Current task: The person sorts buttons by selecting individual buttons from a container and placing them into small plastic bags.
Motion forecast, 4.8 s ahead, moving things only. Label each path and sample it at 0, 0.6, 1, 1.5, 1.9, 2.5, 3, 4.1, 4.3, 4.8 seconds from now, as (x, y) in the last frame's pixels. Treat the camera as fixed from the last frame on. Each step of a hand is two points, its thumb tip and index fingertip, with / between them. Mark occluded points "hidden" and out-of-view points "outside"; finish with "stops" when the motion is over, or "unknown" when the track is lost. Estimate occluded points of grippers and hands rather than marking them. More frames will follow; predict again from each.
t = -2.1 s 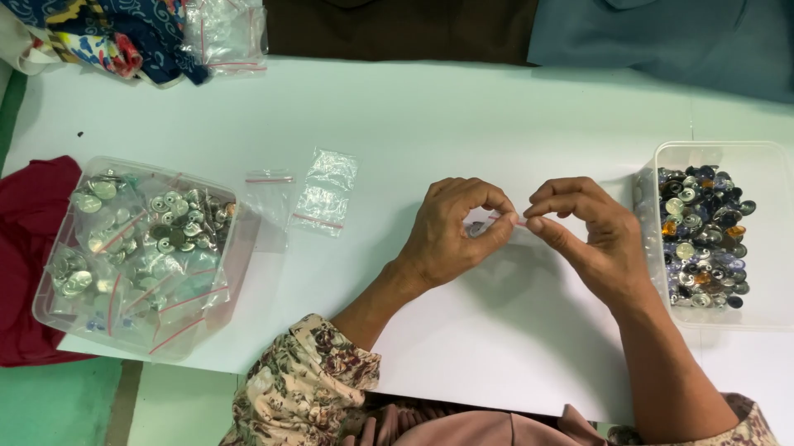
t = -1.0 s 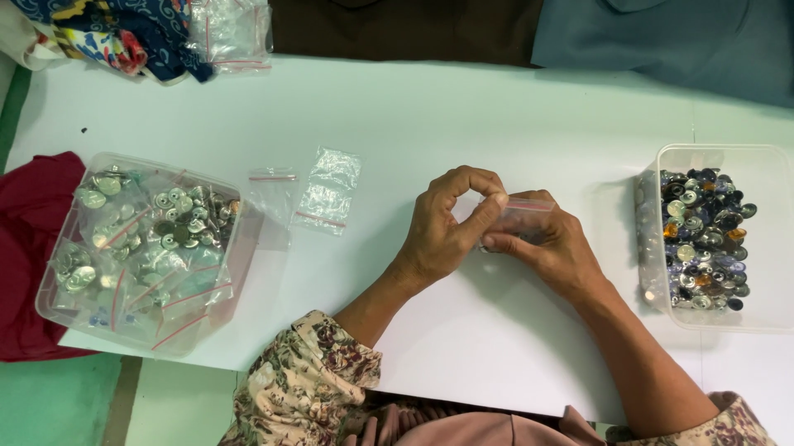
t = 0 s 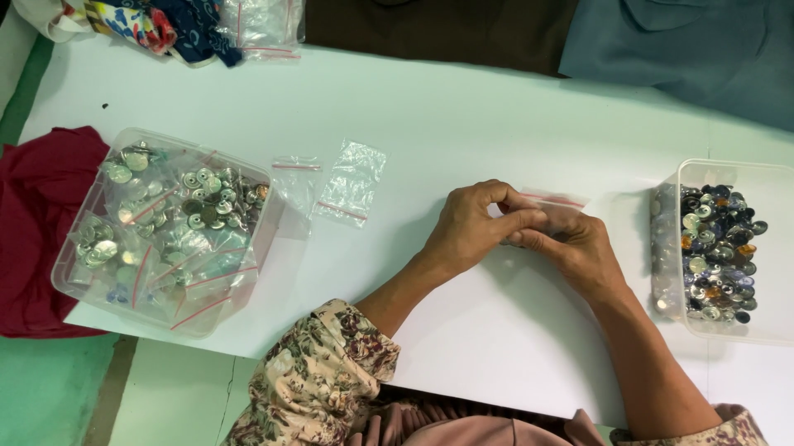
zip bag of silver buttons: (546, 216) (529, 215) (505, 208) (404, 265) (292, 211) (156, 281) (188, 255) (230, 242) stops
left hand: (539, 218)/(532, 212) (530, 206)/(522, 204) (508, 206)/(498, 194) (367, 280)/(359, 225) (196, 315)/(188, 304) (193, 283)/(82, 249) (220, 280)/(135, 222) (160, 278)/(91, 228) (232, 292)/(185, 228) (737, 306)/(760, 256)
right hand: (508, 237)/(511, 234) (546, 210)/(538, 249) (506, 227)/(502, 232) (425, 266)/(412, 254) (291, 222)/(279, 206) (139, 272)/(122, 233) (190, 247)/(172, 203) (164, 256)/(138, 202) (282, 256)/(270, 194) outside

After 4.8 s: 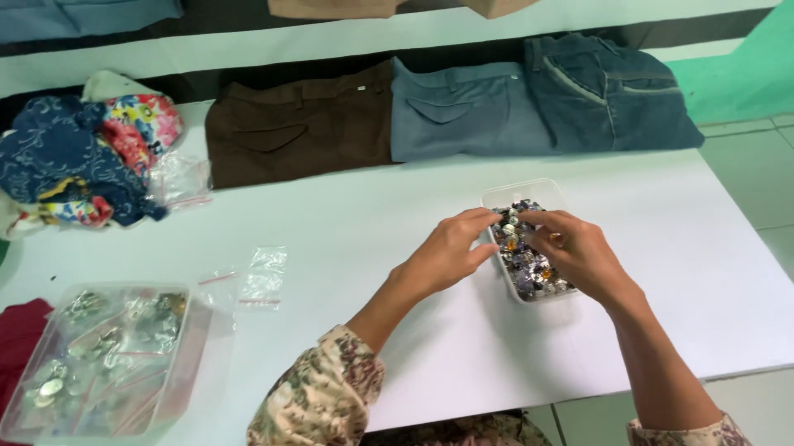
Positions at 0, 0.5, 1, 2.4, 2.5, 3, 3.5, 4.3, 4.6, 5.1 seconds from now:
black button: hidden hidden hidden hidden hidden hidden (431, 244) (407, 270) stops
black button: hidden hidden hidden hidden hidden (531, 225) (449, 256) (415, 269) stops
left hand: (497, 248)/(499, 215) (509, 232)/(510, 217) (500, 258)/(505, 264) (521, 223)/(520, 217) (523, 222)/(522, 217) (527, 221)/(522, 217) (428, 246)/(428, 241) (400, 267)/(402, 258) (421, 251)/(424, 243) (494, 213)/(496, 216)
right hand: (527, 243)/(519, 217) (536, 255)/(527, 229) (598, 269)/(548, 268) (543, 226)/(539, 215) (543, 228)/(539, 219) (538, 229)/(538, 221) (453, 255)/(447, 244) (420, 267)/(413, 260) (438, 258)/(432, 252) (535, 219)/(530, 215)

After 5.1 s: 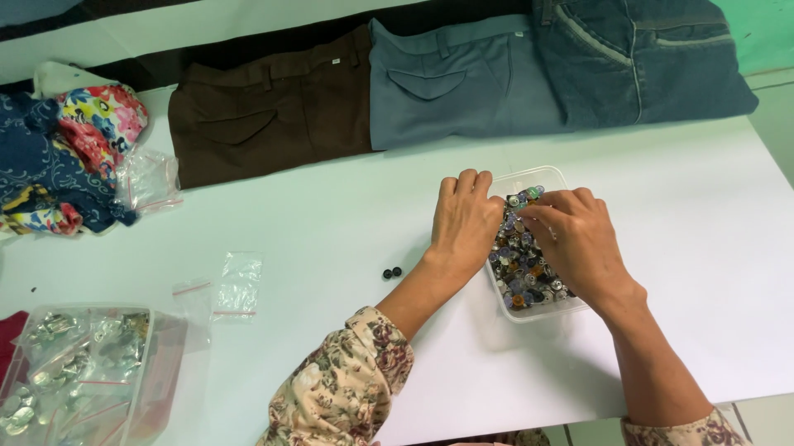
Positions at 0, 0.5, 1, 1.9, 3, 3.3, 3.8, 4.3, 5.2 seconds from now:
left hand: (487, 212)/(489, 216) (490, 214)/(488, 215) (485, 241)/(481, 226) (389, 306)/(382, 293) (492, 272)/(495, 274) (504, 281)/(501, 260) (495, 263)/(493, 260) (486, 266)/(494, 275) (381, 335)/(369, 326)
right hand: (534, 222)/(528, 217) (503, 242)/(505, 237) (507, 244)/(507, 232) (402, 295)/(398, 286) (529, 284)/(526, 279) (541, 289)/(538, 293) (544, 289)/(539, 289) (547, 278)/(538, 283) (410, 335)/(402, 321)

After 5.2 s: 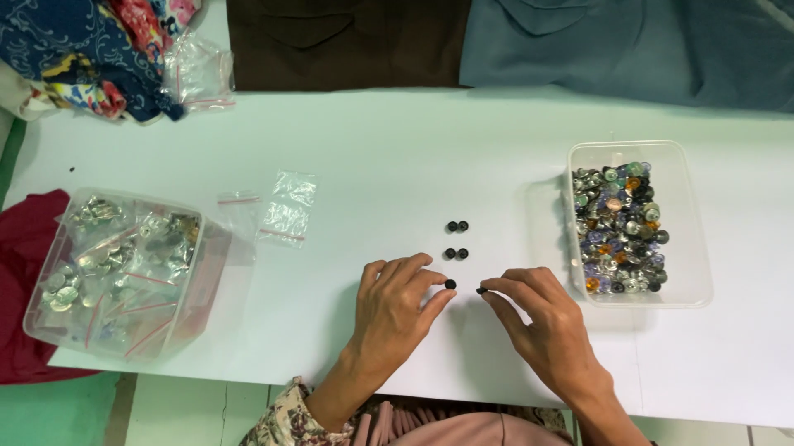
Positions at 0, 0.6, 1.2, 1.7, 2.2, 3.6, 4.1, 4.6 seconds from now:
black button: (481, 290) (457, 284) stops
left hand: (452, 292)/(441, 280) (443, 284)/(438, 271) (460, 278)/(466, 263) (603, 199)/(615, 209) (618, 196)/(612, 199) (433, 307)/(428, 304) (436, 308)/(436, 302) (440, 302)/(444, 293)
right hand: (490, 298)/(485, 282) (463, 289)/(462, 278) (504, 312)/(501, 295) (683, 222)/(680, 215) (641, 224)/(643, 217) (471, 311)/(463, 302) (465, 310)/(458, 296) (485, 319)/(477, 300)

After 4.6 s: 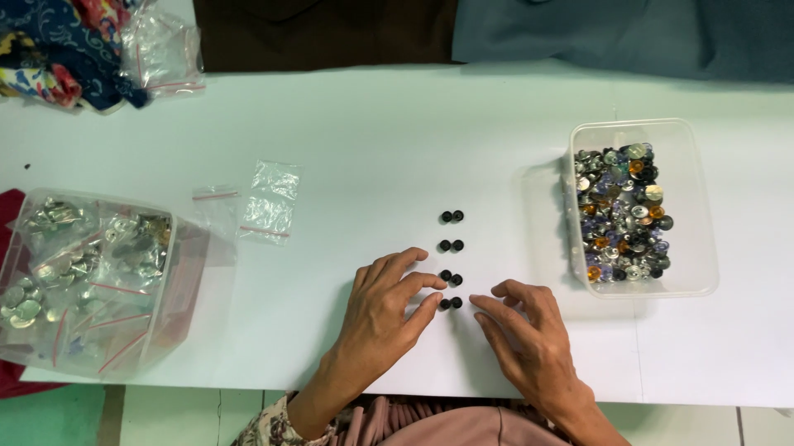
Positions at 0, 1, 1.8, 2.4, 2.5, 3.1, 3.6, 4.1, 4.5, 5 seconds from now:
clear zip bag with red seal: (270, 201) (270, 201) (270, 201) (270, 201) (270, 201) (270, 201) (270, 201) (274, 196) (302, 223) (455, 187)
black button: hidden hidden hidden hidden (465, 175) (447, 189) (449, 198) stops
black button: hidden hidden hidden (545, 204) (495, 207) (456, 191) (457, 199) stops
left hand: (435, 298)/(440, 289) (583, 158)/(590, 162) (636, 154)/(640, 159) (479, 164)/(475, 158) (461, 179)/(457, 173) (442, 188)/(436, 192) (307, 203)/(312, 201) (252, 247)/(254, 232) (295, 237)/(293, 221) (441, 194)/(437, 195)
right hand: (483, 315)/(475, 296) (649, 188)/(651, 180) (679, 192)/(680, 184) (550, 214)/(548, 197) (499, 217)/(497, 199) (463, 197)/(461, 185) (348, 206)/(344, 195) (291, 237)/(296, 233) (319, 229)/(315, 224) (473, 195)/(463, 182)

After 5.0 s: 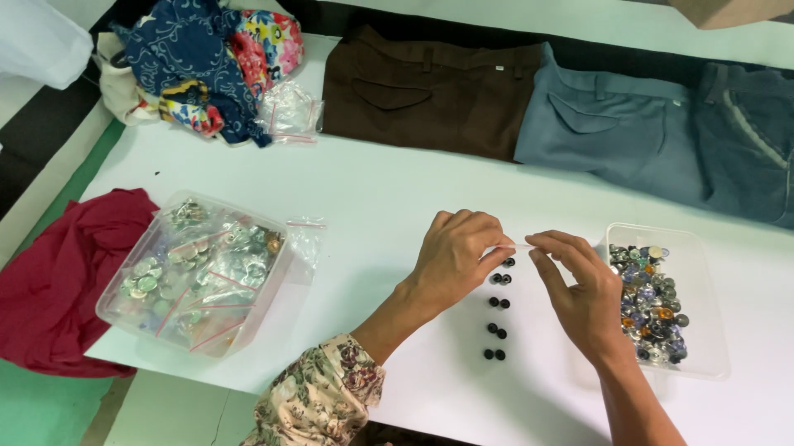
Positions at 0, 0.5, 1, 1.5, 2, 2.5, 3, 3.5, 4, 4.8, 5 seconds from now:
clear zip bag with red seal: (519, 247) (510, 250) (510, 257) (497, 263) (492, 249) (488, 252) (485, 252) (491, 257) (486, 248) stops
left hand: (507, 250)/(504, 250) (512, 242)/(491, 253) (515, 266)/(521, 222) (514, 283)/(514, 249) (502, 271)/(499, 229) (498, 271)/(497, 231) (494, 271)/(495, 231) (498, 277)/(501, 237) (492, 269)/(492, 229) stops
right hand: (536, 253)/(531, 241) (519, 275)/(522, 258) (512, 276)/(513, 273) (512, 274)/(506, 268) (519, 263)/(517, 251) (508, 262)/(507, 254) (509, 261)/(511, 251) (512, 262)/(512, 249) (520, 261)/(517, 251) (497, 277)/(496, 268) (498, 277)/(497, 270)

